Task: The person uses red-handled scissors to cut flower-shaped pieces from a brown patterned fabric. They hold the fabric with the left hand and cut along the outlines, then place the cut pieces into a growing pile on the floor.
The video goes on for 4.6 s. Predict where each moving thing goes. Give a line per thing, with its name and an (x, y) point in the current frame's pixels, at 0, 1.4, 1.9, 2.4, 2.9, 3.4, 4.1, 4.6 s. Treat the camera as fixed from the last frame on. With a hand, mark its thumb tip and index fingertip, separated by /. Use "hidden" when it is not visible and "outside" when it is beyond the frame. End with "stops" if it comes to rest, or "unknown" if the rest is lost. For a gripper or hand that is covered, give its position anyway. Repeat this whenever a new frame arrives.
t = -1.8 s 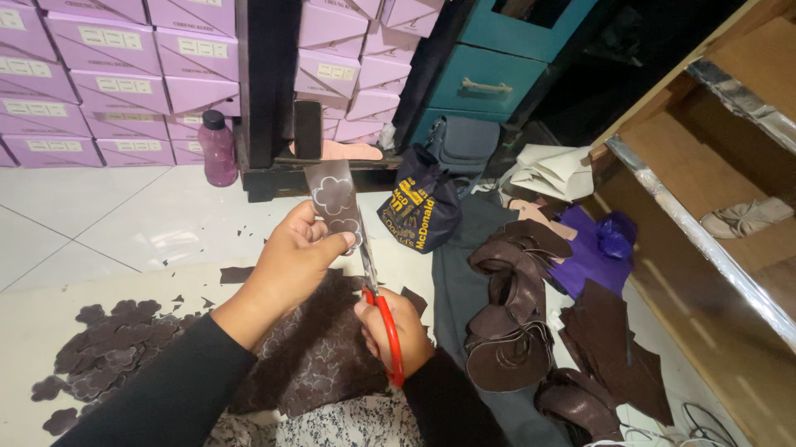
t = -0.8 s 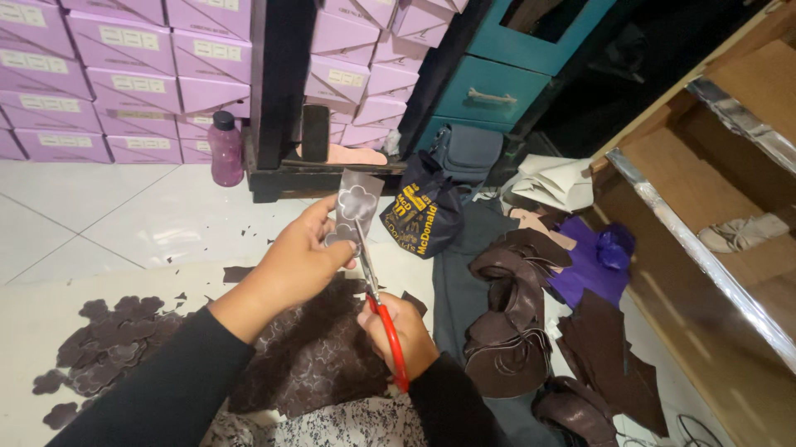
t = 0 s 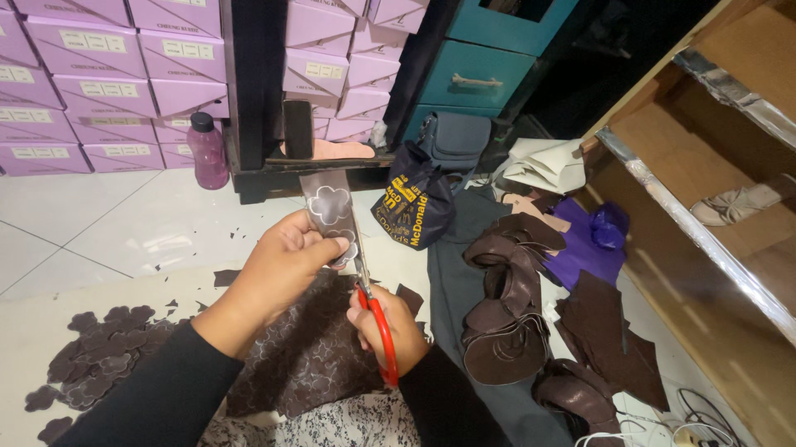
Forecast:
brown fabric strip with flower outlines: (328, 204) (324, 209) (352, 194) (358, 202) (356, 213) (373, 216) (368, 229) (367, 239)
brown fabric flower cutout: (340, 246) (325, 251) (335, 235) (336, 237) (323, 237) (335, 234) (323, 234) (323, 236)
left hand: (342, 242)/(348, 227) (330, 243)/(334, 250) (334, 234)/(338, 239) (335, 234)/(335, 246) (324, 233)/(328, 241) (344, 239)/(352, 241) (330, 239)/(340, 242) (325, 243)/(335, 247)

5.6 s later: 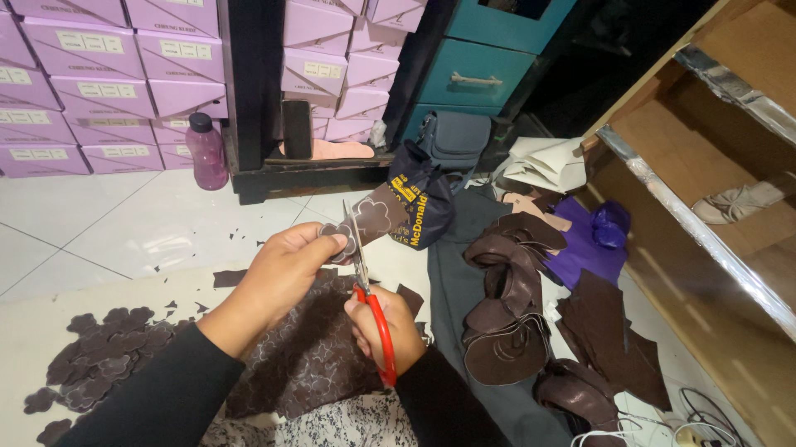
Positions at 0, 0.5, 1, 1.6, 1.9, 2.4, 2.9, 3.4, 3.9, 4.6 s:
red-handled scissors: (366, 289) (361, 292) (360, 296) (364, 289) (365, 290) (372, 289) (385, 281) (377, 279) (372, 295) (370, 308)
brown fabric strip with flower outlines: (376, 216) (370, 223) (372, 234) (383, 237) (379, 236) hidden hidden hidden hidden hidden
brown fabric flower cutout: (337, 241) (326, 240) (326, 245) (333, 238) (331, 237) (330, 235) (288, 233) (69, 336) hidden hidden
left hand: (339, 239)/(349, 250) (333, 241)/(333, 240) (329, 240)/(328, 243) (342, 240)/(337, 233) (333, 240)/(331, 233) (331, 242)/(325, 228) (289, 233)/(295, 237) (94, 334)/(69, 336) (195, 329)/(189, 328) (233, 365)/(230, 360)
right hand: (349, 303)/(353, 314) (346, 310)/(348, 317) (347, 312)/(349, 323) (349, 303)/(352, 316) (351, 304)/(356, 318) (352, 300)/(362, 320) (369, 286)/(370, 306) (363, 288)/(371, 306) (357, 303)/(369, 324) (357, 323)/(366, 342)

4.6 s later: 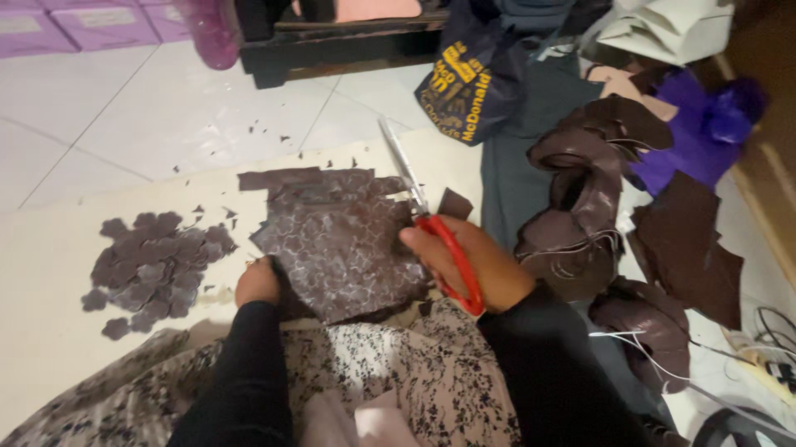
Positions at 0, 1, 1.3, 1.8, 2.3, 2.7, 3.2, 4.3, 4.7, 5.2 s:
red-handled scissors: (424, 216) (452, 87) (412, 136) (397, 183) (395, 189) (385, 190) (377, 185) (388, 195) (394, 199) (395, 205)
brown fabric strip with flower outlines: hidden (364, 115) (317, 105) (347, 103) (349, 97) (336, 99) (336, 93) (335, 98) (331, 102) (335, 121)
left hand: (275, 261)/(272, 255) (356, 135)/(366, 115) (321, 116)/(313, 108) (359, 117)/(346, 115) (357, 110)/(349, 114) (347, 111)/(339, 115) (342, 105)/(334, 113) (339, 107)/(323, 107) (333, 107)/(320, 110) (342, 122)/(333, 116)
right hand: (408, 235)/(419, 257) (393, 123)/(417, 121) (364, 157)/(390, 165) (370, 191)/(368, 205) (370, 197)/(374, 214) (363, 189)/(362, 216) (356, 180)/(353, 214) (368, 198)/(379, 233) (376, 202)/(388, 235) (374, 213)/(383, 238)

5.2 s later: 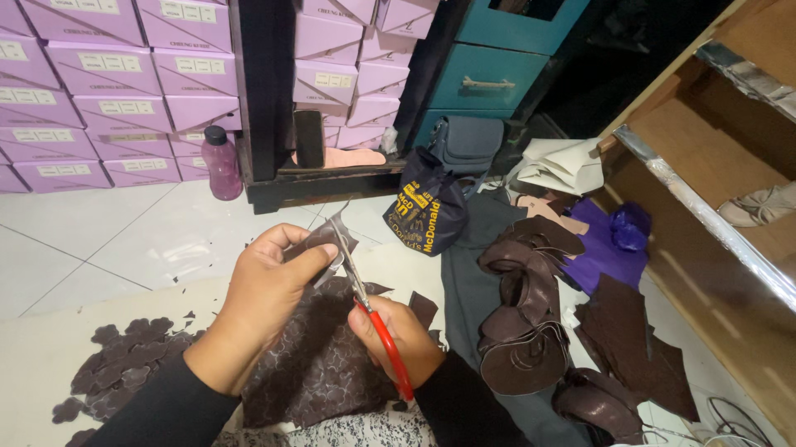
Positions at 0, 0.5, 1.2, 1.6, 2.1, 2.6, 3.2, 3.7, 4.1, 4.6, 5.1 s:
brown fabric strip with flower outlines: (325, 248) (332, 257) (335, 257) (329, 259) (326, 267) (319, 264) (320, 243) (317, 248) (313, 246) stops
left hand: (330, 249)/(323, 245) (335, 257)/(337, 254) (337, 252)/(337, 252) (327, 247)/(333, 252) (327, 258)/(333, 264) (326, 256)/(330, 259) (334, 247)/(344, 236) (334, 251)/(340, 250) (330, 249)/(334, 251) (327, 250)/(329, 257) (325, 258)/(325, 267)
right hand: (351, 312)/(357, 335) (359, 310)/(364, 331) (355, 302)/(354, 329) (354, 310)/(371, 337) (359, 313)/(373, 340) (361, 317)/(378, 345) (346, 300)/(355, 328) (350, 303)/(360, 329) (352, 307)/(368, 335) (354, 313)/(370, 338) (354, 316)/(375, 342)

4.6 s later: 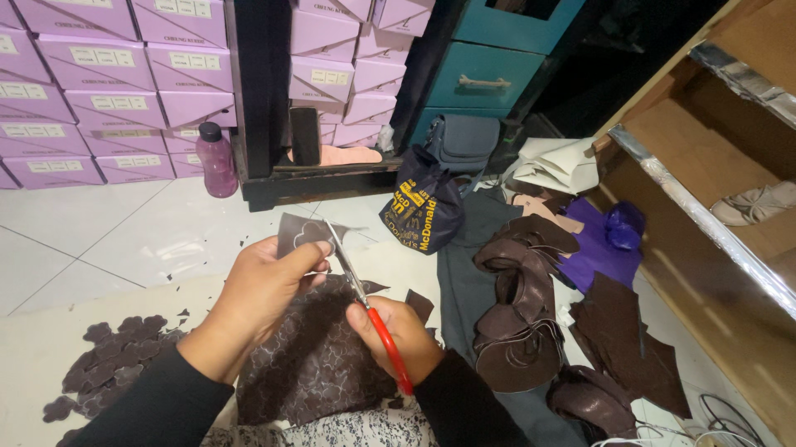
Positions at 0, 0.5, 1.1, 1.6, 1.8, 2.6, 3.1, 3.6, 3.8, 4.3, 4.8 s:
brown fabric strip with flower outlines: (305, 240) (305, 243) (308, 246) (318, 247) (314, 247) (334, 258) (315, 254) (321, 240) (318, 244) (311, 240) (312, 236)
left hand: (324, 247)/(326, 254) (322, 255)/(322, 264) (323, 261)/(326, 265) (333, 259)/(336, 260) (327, 256)/(330, 251) (341, 250)/(340, 249) (327, 246)/(328, 244) stops

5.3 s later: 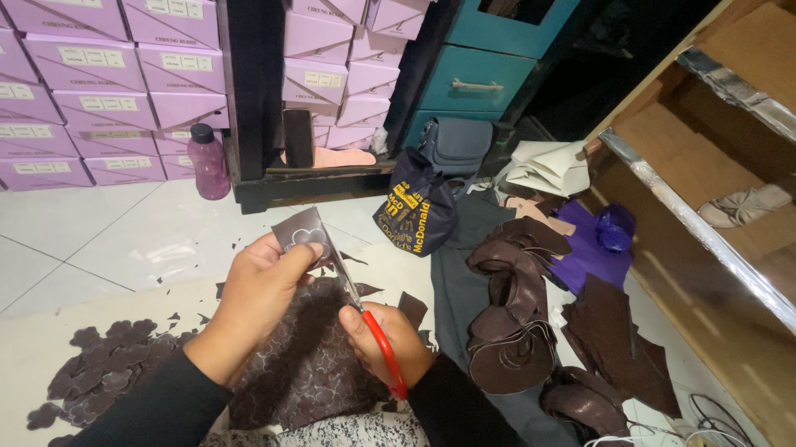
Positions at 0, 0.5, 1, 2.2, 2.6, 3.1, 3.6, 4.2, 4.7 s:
red-handled scissors: (359, 307) (354, 311) (359, 311) (369, 291) (354, 288) (338, 276) (314, 275) (311, 280) (316, 281)
brown fabric strip with flower outlines: (302, 237) (301, 240) (311, 233) (339, 235) (322, 228) (303, 223) (281, 226) (272, 230) (273, 233)
left hand: (313, 246)/(321, 243) (312, 251)/(323, 248) (312, 246)/(324, 246) (341, 244)/(350, 251) (326, 236)/(334, 241) (311, 232)/(317, 232) (287, 232)/(295, 232) (279, 237)/(288, 239) (282, 238)/(282, 233)
right hand: (347, 308)/(359, 340) (342, 316)/(358, 345) (346, 316)/(361, 345) (365, 291)/(356, 319) (344, 290)/(341, 316) (331, 280)/(331, 308) (306, 280)/(318, 310) (299, 287)/(311, 309) (305, 287)/(314, 311)

